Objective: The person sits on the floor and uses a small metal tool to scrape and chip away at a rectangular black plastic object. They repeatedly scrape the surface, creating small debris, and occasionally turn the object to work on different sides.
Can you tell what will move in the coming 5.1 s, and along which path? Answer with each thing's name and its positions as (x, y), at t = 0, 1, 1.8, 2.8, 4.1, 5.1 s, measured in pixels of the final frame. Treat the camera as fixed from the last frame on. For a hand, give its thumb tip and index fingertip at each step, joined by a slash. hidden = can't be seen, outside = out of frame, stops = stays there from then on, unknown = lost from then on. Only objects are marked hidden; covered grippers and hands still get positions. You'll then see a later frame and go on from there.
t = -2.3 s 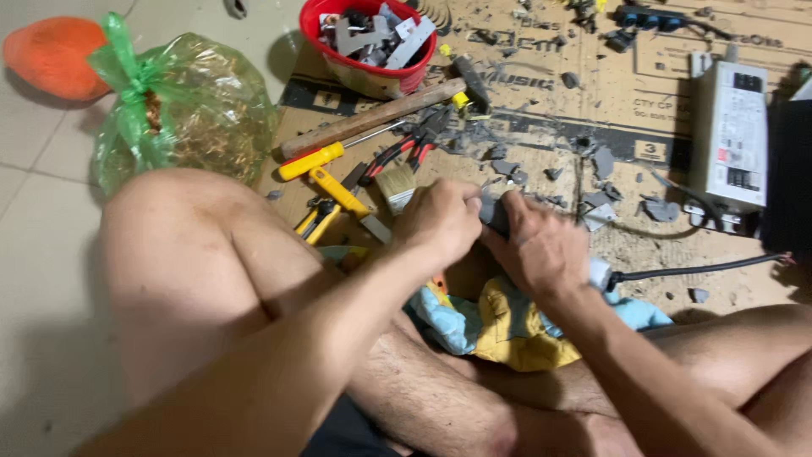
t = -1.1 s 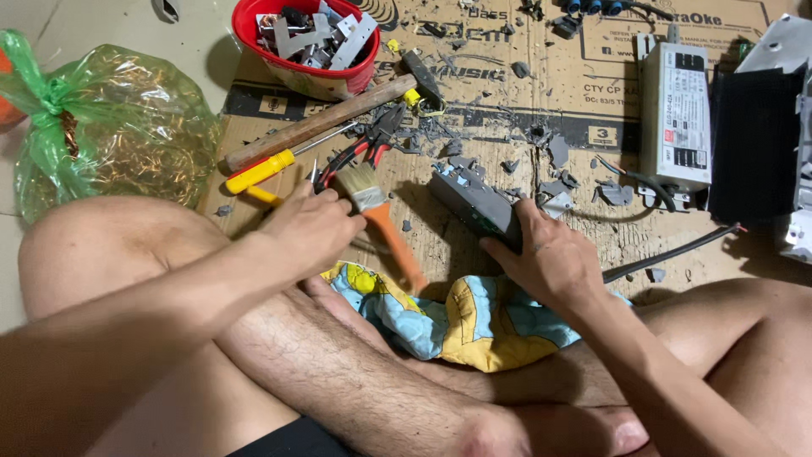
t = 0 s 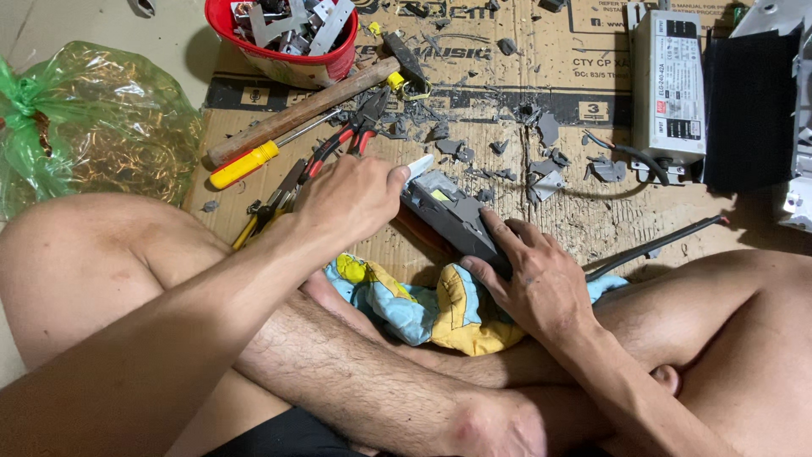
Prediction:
yellow-handled utility knife: (403, 175) (367, 247) (374, 270) (375, 287) hidden (381, 211)
left hand: (400, 172)/(389, 192) (420, 211)/(408, 241) (430, 203)/(418, 227) (437, 206)/(433, 238) (438, 247)/(433, 253) (400, 204)/(400, 206)
right hand: (467, 258)/(483, 211) (463, 260)/(501, 220) (464, 259)/(504, 219) (462, 266)/(501, 222) (468, 269)/(483, 211) (475, 201)/(489, 195)

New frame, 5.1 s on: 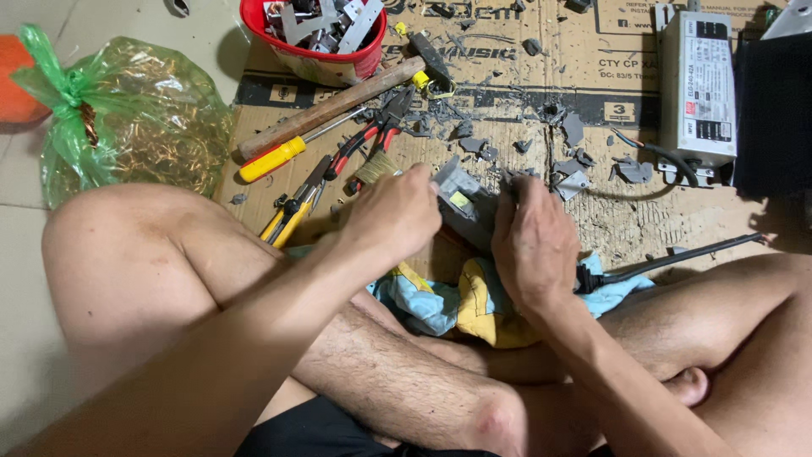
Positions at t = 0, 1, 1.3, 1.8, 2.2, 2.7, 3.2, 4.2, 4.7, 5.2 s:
yellow-handled utility knife: (412, 203) (324, 220) (348, 253) (320, 242) (319, 243) (319, 245) (315, 250) (309, 269) (317, 254) (321, 256)
left hand: (430, 197)/(427, 200) (424, 197)/(411, 211) (450, 217)/(436, 239) (419, 218)/(410, 230) (415, 220)/(407, 226) (397, 231)/(401, 236) (392, 231)/(394, 231) (384, 245)/(394, 225) (394, 233)/(400, 223) (401, 236)/(407, 226)
right hand: (502, 198)/(516, 193) (444, 240)/(506, 198) (452, 239)/(507, 207) (451, 249)/(512, 206) (459, 252)/(512, 201) (477, 251)/(512, 200) (458, 256)/(513, 198) (464, 251)/(510, 203) stops

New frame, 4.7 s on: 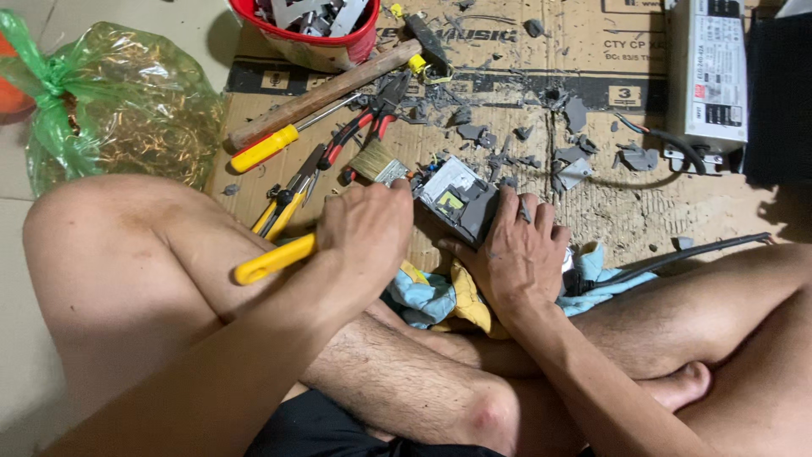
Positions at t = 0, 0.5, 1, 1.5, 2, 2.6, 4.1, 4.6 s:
yellow-handled utility knife: (304, 248) (309, 250) (301, 250) (310, 252) (307, 251) (316, 156) (318, 169) (312, 209)
left hand: (384, 225)/(390, 214) (390, 228)/(398, 217) (383, 220)/(390, 209) (396, 226)/(404, 216) (393, 221)/(400, 219) (399, 183)/(406, 193) (406, 189)/(407, 198) (409, 198)/(414, 205)
right hand: (455, 244)/(504, 192) (454, 247)/(505, 193) (465, 246)/(503, 194) (449, 249)/(506, 196) (452, 246)/(503, 197) (446, 248)/(506, 194) (445, 239)/(508, 191) (446, 233)/(512, 206)

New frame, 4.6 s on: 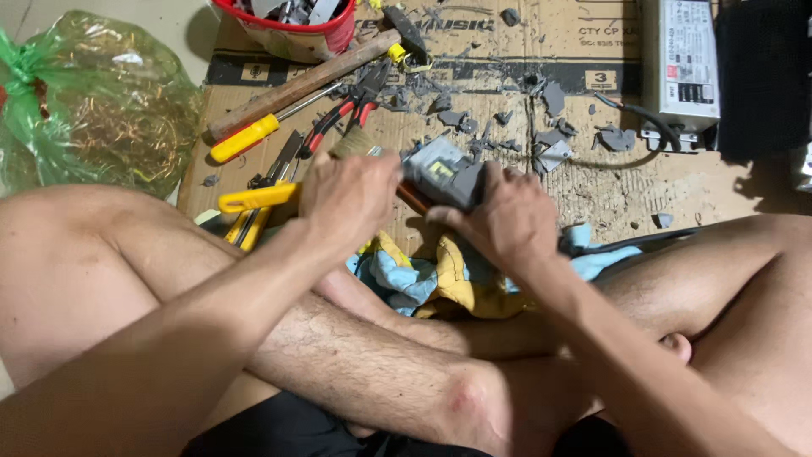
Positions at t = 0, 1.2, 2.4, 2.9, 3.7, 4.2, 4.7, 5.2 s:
dark gray rectangular power supply block with cable: (454, 180) (464, 167) (493, 183) (487, 177) (488, 178) (492, 180) (488, 171) (486, 170)
yellow-handled utility knife: (289, 193) hidden (337, 225) (384, 178) (342, 202) (352, 232) (338, 182) (330, 200)
left hand: (388, 181)/(394, 189) (421, 153)/(417, 163) (444, 176)/(445, 185) (431, 145)/(425, 153) (438, 163)/(434, 172) (453, 176)/(445, 184) (435, 139)/(429, 150) (430, 148)/(422, 156)
right hand: (428, 217)/(493, 190) (435, 189)/(495, 185) (483, 200)/(529, 187) (483, 195)/(529, 188) (484, 193)/(530, 186) (490, 198)/(522, 197) (485, 189)/(527, 192) (482, 190)/(522, 192)

